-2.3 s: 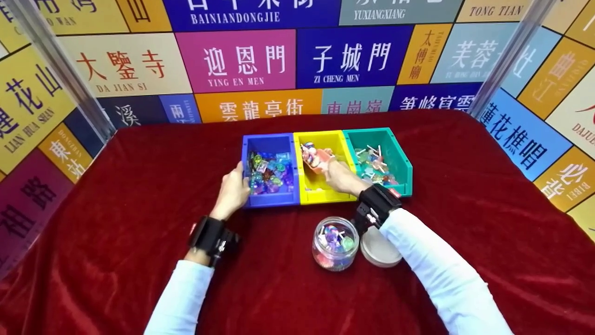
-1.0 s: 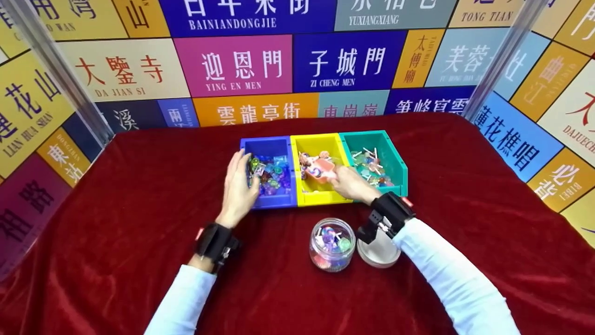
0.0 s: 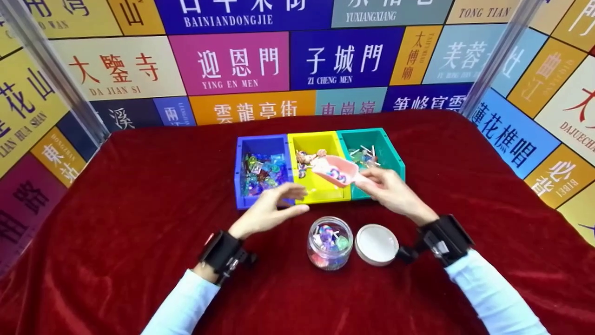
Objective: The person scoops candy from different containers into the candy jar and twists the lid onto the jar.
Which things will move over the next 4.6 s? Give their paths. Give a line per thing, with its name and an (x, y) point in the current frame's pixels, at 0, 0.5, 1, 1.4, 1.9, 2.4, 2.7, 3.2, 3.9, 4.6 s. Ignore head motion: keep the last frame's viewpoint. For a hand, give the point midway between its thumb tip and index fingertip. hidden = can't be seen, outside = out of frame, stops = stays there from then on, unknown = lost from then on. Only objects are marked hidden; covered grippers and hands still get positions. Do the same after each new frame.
pink plastic scoop: (337, 171) (352, 203) (354, 220) (354, 219) (359, 220) (359, 221) (359, 221) (361, 219) (362, 196) (385, 171)
scoopful of rainbow swirl lollipops: (337, 175) (350, 207) (352, 224) (353, 225) (359, 225) (357, 224) (333, 228) (334, 236) (334, 236) hidden
left hand: (313, 194) (325, 221) (332, 233) (334, 234) (334, 235) (334, 235) (333, 235) (333, 235) (321, 211) (247, 167)
right hand: (360, 179) (378, 207) (383, 219) (384, 218) (386, 218) (383, 221) (383, 221) (384, 220) (391, 197) (406, 166)

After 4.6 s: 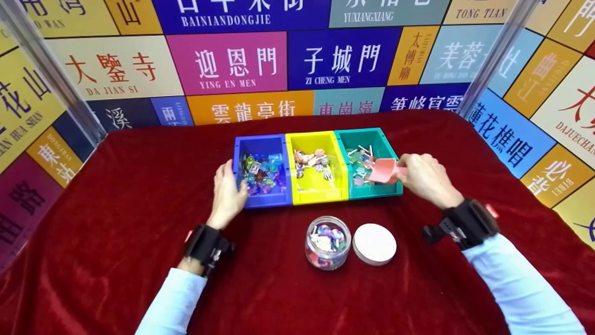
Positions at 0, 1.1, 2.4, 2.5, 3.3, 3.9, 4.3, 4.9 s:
pink plastic scoop: (383, 170) (372, 171) (366, 170) (365, 169) (365, 160) (367, 160) (375, 160) (370, 172)
scoopful of blue and pastel lollipops: hidden hidden hidden (361, 161) (359, 158) (365, 157) (371, 157) (374, 179)
left hand: (244, 167) (242, 173) (242, 174) (242, 174) (242, 174) (243, 172) (255, 163) (303, 183)
right hand: (403, 166) (387, 164) (384, 169) (385, 169) (381, 165) (384, 165) (392, 168) (393, 179)

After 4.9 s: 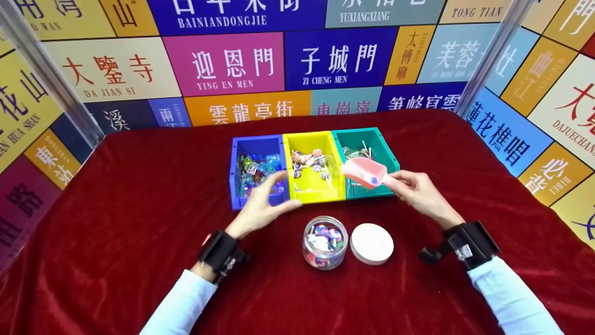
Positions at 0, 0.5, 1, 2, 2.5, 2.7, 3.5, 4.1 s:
pink plastic scoop: (366, 172) (350, 201) (347, 215) (350, 221) (351, 215) (349, 199) (324, 183) (322, 179)
scoopful of blue and pastel lollipops: (371, 179) (356, 207) (353, 220) (328, 235) (328, 235) (328, 235) hidden hidden
left hand: (300, 183) (322, 221) (328, 235) (327, 235) (323, 227) (311, 204) (241, 167) (239, 169)
right hand: (389, 179) (378, 202) (375, 210) (376, 217) (376, 212) (374, 199) (346, 175) (336, 164)

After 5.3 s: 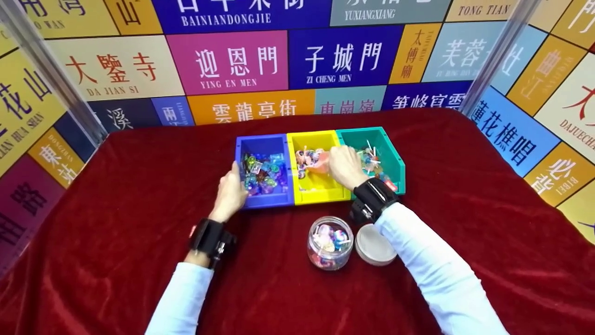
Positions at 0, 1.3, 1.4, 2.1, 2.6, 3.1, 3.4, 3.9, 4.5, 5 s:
pink plastic scoop: (321, 165) (312, 167) (311, 166) (311, 165) (311, 165) (310, 160) (311, 158) (317, 159) (324, 156) (331, 163)
scoopful of pink and white wrapped lollipops: hidden (304, 160) (304, 160) (305, 159) (304, 159) (304, 154) (305, 154) (312, 158) (319, 156) (323, 163)
left hand: (244, 169) (243, 169) (243, 169) (244, 169) (244, 169) (244, 169) (245, 169) (244, 168) (265, 159) (297, 176)
right hand: (339, 157) (329, 166) (328, 164) (330, 171) (329, 170) (325, 160) (327, 158) (334, 160) (345, 162) (356, 172)

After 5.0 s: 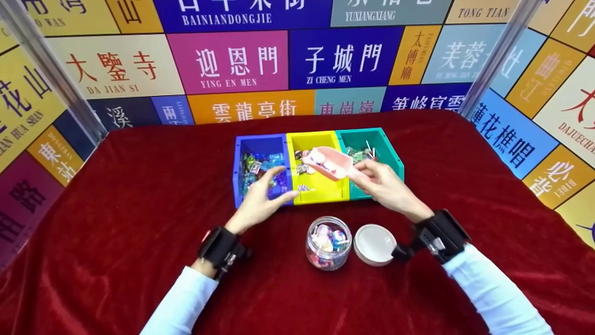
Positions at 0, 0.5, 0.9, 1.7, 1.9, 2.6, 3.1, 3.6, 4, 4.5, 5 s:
pink plastic scoop: (330, 163) (344, 201) (351, 223) (357, 227) (356, 227) (354, 227) (354, 225) (356, 218) (352, 220) (342, 202) (313, 185)
scoopful of pink and white wrapped lollipops: (323, 163) (335, 202) (343, 226) (348, 232) (347, 231) (347, 229) (339, 233) (329, 237) stops
left hand: (296, 175) (314, 208) (325, 225) (333, 233) (333, 233) (332, 233) (331, 233) (332, 234) (331, 233) (320, 210) (283, 179)
right hand: (355, 173) (372, 205) (382, 223) (387, 225) (385, 224) (380, 226) (378, 225) (381, 219) (379, 218) (370, 200) (338, 183)

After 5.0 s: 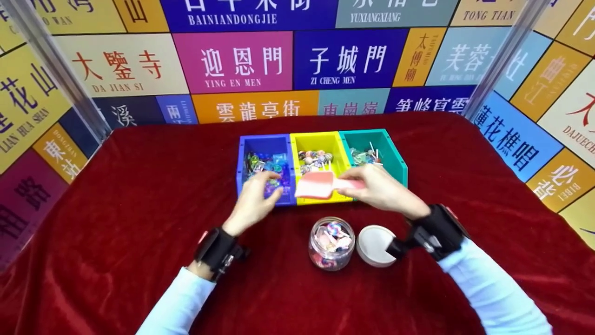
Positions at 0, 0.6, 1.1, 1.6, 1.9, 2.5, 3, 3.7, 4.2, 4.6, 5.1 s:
pink plastic scoop: (317, 185) (287, 182) (278, 181) (276, 185) (268, 184) (259, 175) (261, 172) (263, 169) (264, 165) (268, 157) (275, 149)
orange lollipop: hidden hidden hidden hidden hidden hidden hidden (258, 166) (258, 164) (261, 154) (266, 148)
left hand: (287, 179) (250, 163) (247, 166) (247, 166) (248, 166) (247, 166) (248, 165) (248, 167) (247, 165) (248, 156) (252, 152)
right hand: (342, 184) (312, 174) (289, 175) (285, 168) (283, 171) (272, 173) (279, 175) (281, 175) (282, 169) (289, 162) (296, 155)

